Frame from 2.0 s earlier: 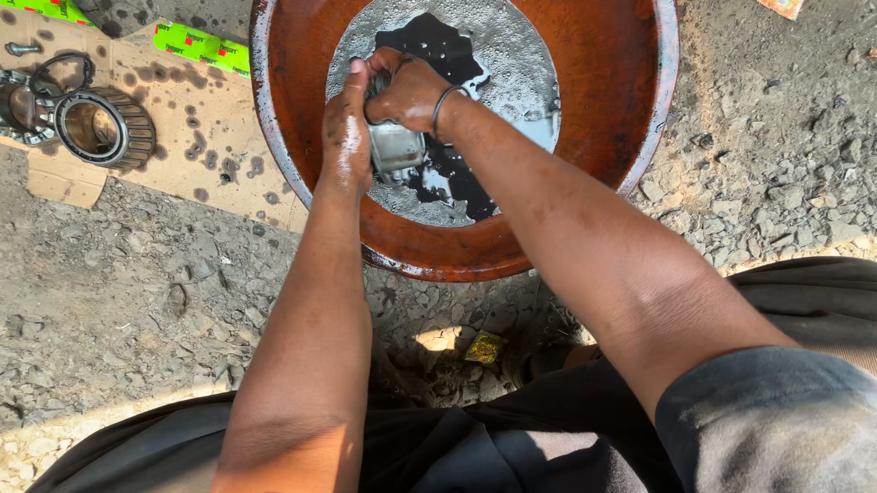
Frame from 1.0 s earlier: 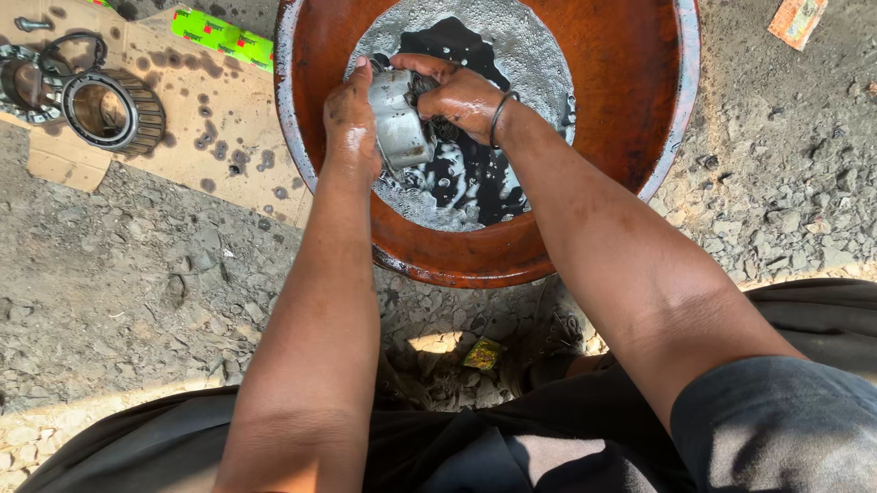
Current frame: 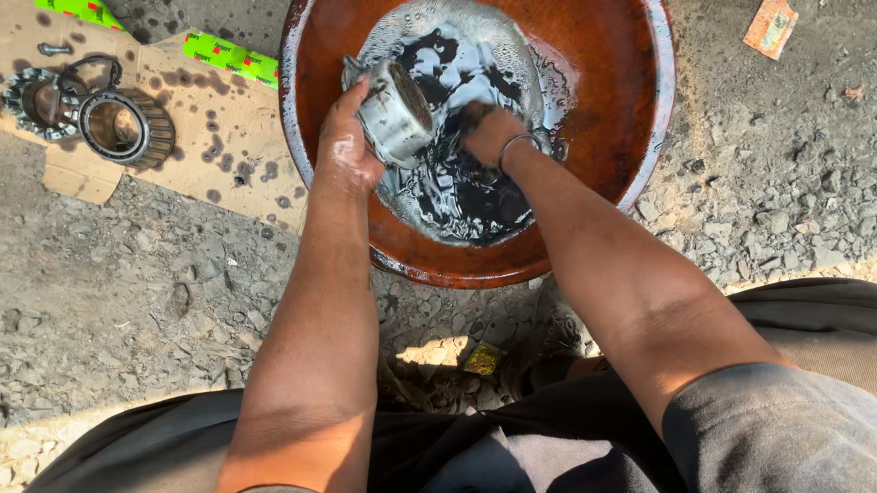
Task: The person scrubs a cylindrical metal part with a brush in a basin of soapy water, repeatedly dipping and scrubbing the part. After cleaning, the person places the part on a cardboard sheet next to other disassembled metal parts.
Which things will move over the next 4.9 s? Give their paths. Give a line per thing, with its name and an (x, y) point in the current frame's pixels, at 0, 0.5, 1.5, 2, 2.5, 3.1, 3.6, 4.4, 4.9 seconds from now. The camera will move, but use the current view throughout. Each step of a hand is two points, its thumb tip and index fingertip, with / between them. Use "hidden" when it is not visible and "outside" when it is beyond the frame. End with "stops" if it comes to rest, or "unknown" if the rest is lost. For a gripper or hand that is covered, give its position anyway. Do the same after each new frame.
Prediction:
cylindrical silver metal cap: (392, 112) (400, 145) (397, 134) (399, 136) (396, 129) (394, 111) (385, 123) (410, 139) (418, 139)
dark scrubbing pad: (470, 118) (456, 124) (403, 89) (399, 89) (395, 91) (488, 98) (461, 89) (413, 75) (422, 86)
left hand: (359, 80)/(379, 79) (366, 84)/(372, 85) (357, 58)/(377, 79) (361, 59)/(378, 82) (355, 62)/(371, 84) (375, 88)/(384, 76) (359, 76)/(377, 85) (375, 69)/(398, 102) (392, 70)/(414, 115)
right hand: (469, 149)/(481, 136) (458, 139)/(445, 107) (396, 119)/(423, 82) (391, 123)/(426, 81) (386, 130)/(418, 81) (471, 129)/(499, 69) (464, 153)/(464, 134) (394, 109)/(426, 72) (414, 110)/(414, 78)

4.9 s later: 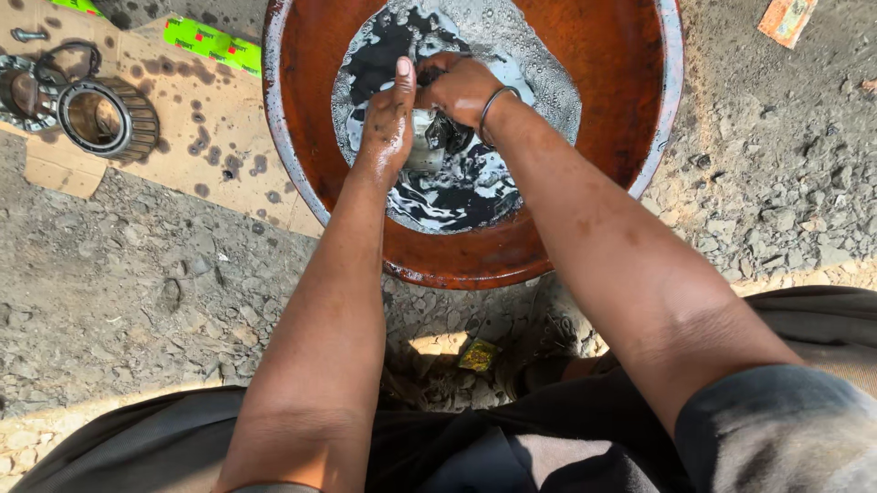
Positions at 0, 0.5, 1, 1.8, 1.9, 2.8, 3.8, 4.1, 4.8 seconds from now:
cylindrical silver metal cap: (423, 134) (416, 116) (388, 137) (420, 138) (399, 144) (413, 122) (445, 137) (395, 144) (412, 149)
dark scrubbing pad: (429, 79) (475, 70) (382, 97) (415, 83) (388, 90) (441, 66) (447, 85) (441, 87) (427, 92)
left hand: (399, 63)/(419, 108) (383, 59)/(394, 85) (342, 59)/(386, 78) (388, 71)/(401, 122) (360, 63)/(396, 102) (369, 58)/(384, 106) (420, 91)/(420, 138) (367, 71)/(391, 107) (391, 103)/(398, 120)
right hand: (420, 105)/(420, 71) (480, 23)/(484, 20) (402, 114)/(391, 110) (409, 92)/(406, 87) (407, 99)/(402, 83) (427, 65)/(432, 67) (437, 104)/(434, 97) (419, 108)/(409, 102) (428, 94)/(432, 106)

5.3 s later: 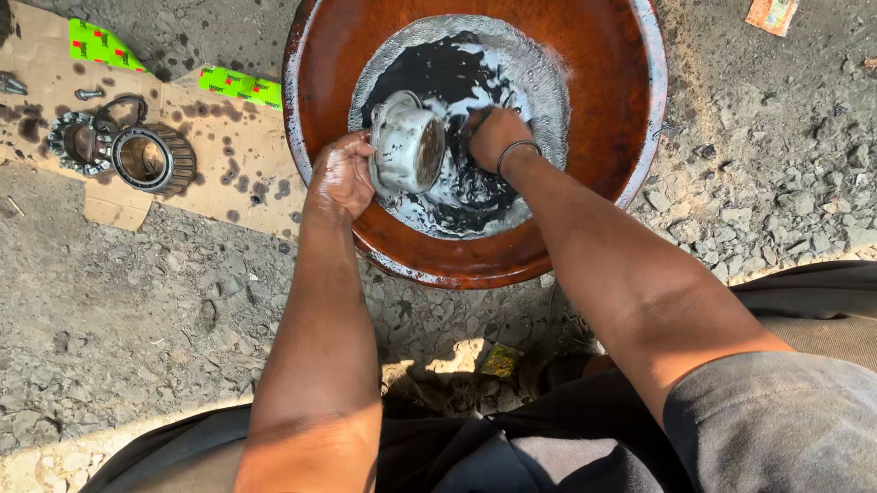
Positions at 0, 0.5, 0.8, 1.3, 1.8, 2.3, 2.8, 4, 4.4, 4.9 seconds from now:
cylindrical silver metal cap: (407, 148) (396, 153) (379, 159) (409, 160) (405, 158) (411, 152) (406, 145) (393, 137) (397, 142) (390, 145)
dark scrubbing pad: (466, 134) (444, 113) (379, 140) (419, 111) (428, 119) (437, 136) (442, 102) (393, 126) (422, 124) (402, 122)
left hand: (369, 133)/(377, 126) (367, 106)/(383, 113) (359, 94)/(384, 106) (372, 101)/(391, 120) (376, 105)/(390, 122) (381, 111)/(387, 117) (373, 114)/(378, 118) (357, 113)/(364, 133) (361, 111)/(369, 126) (365, 121)/(372, 135)
right hand: (472, 135)/(479, 130) (438, 107)/(441, 100) (386, 151)/(378, 135) (414, 123)/(415, 119) (427, 127)/(427, 125) (424, 138)/(424, 144) (428, 132)/(433, 116) (398, 156)/(394, 118) (425, 134)/(424, 121) (420, 125)/(424, 113)

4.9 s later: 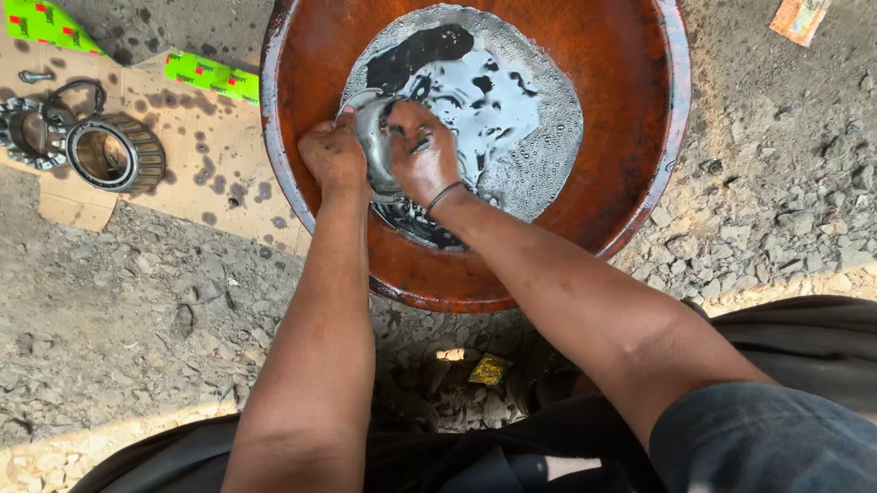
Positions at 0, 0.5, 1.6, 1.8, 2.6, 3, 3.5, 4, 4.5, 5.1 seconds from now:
cylindrical silver metal cap: (380, 140) (397, 141) (394, 135) (390, 139) (389, 137) (396, 144) (388, 141) (390, 137) (386, 148) (396, 143)
dark scrubbing pad: (392, 118) (440, 156) (413, 159) (403, 136) (411, 139) (420, 148) (403, 160) (408, 134) (401, 140) (412, 125)
right hand: (412, 122)/(416, 109) (424, 146)/(418, 127) (419, 156)/(418, 150) (403, 154)/(398, 137) (410, 151)/(412, 145) (408, 142)/(408, 140) (408, 158)/(413, 147) (408, 141)/(414, 139) (408, 129)/(402, 125) (408, 124)/(405, 122)

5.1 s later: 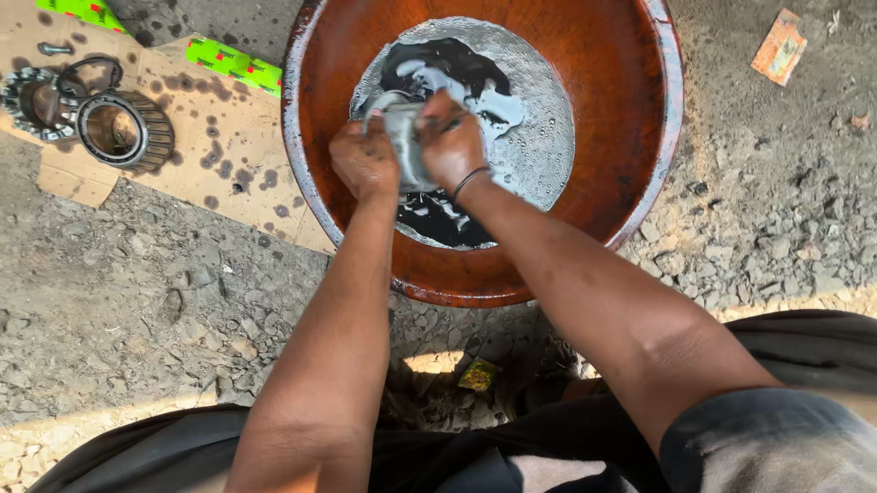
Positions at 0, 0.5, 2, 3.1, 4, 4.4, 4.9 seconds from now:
cylindrical silver metal cap: (407, 144) (411, 144) (420, 147) (404, 137) (397, 127) (403, 136) (403, 126)
dark scrubbing pad: (426, 126) (435, 121) (481, 134) (455, 138) (418, 146) (432, 171) (421, 144)
left hand: (374, 112)/(378, 139) (374, 118)/(378, 134) (375, 111)/(379, 132) (357, 114)/(368, 124) (362, 112)/(371, 129) (359, 107)/(366, 122) (369, 101)/(372, 122)
right hand: (422, 125)/(419, 123) (419, 117)/(421, 119) (466, 136)/(475, 125) (443, 141)/(449, 144) (433, 158)/(431, 148) (423, 164)/(422, 153) (427, 147)/(424, 138)

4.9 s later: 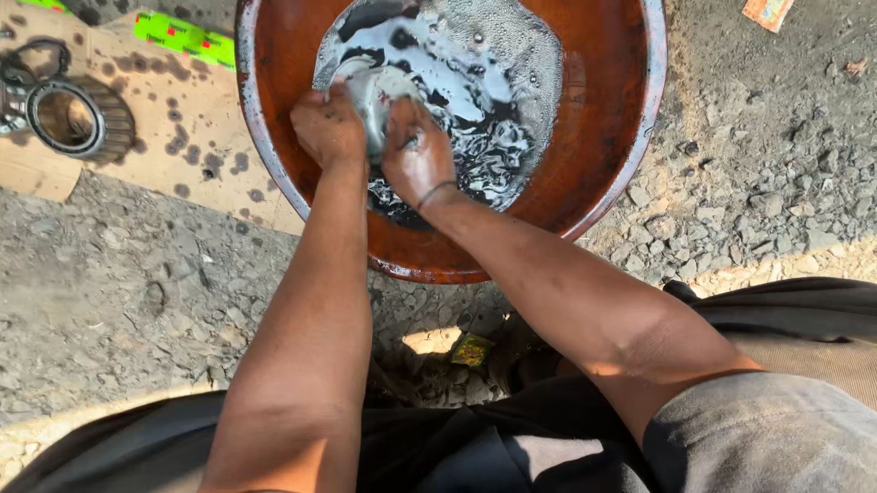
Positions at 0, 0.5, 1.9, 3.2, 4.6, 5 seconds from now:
cylindrical silver metal cap: (378, 112) (391, 134) (378, 133) (410, 123) (451, 101) (482, 91)
dark scrubbing pad: (397, 129) (421, 116) (398, 134) (453, 133) hidden hidden
left hand: (341, 89)/(346, 110) (357, 94)/(355, 127) (344, 86)/(350, 92) (374, 85)/(386, 97) (421, 51)/(440, 78) (445, 69)/(427, 79)
right hand: (404, 132)/(401, 122) (412, 99)/(413, 96) (404, 141)/(406, 134) (460, 144)/(449, 118) (474, 51)/(436, 61) (469, 27)/(436, 48)

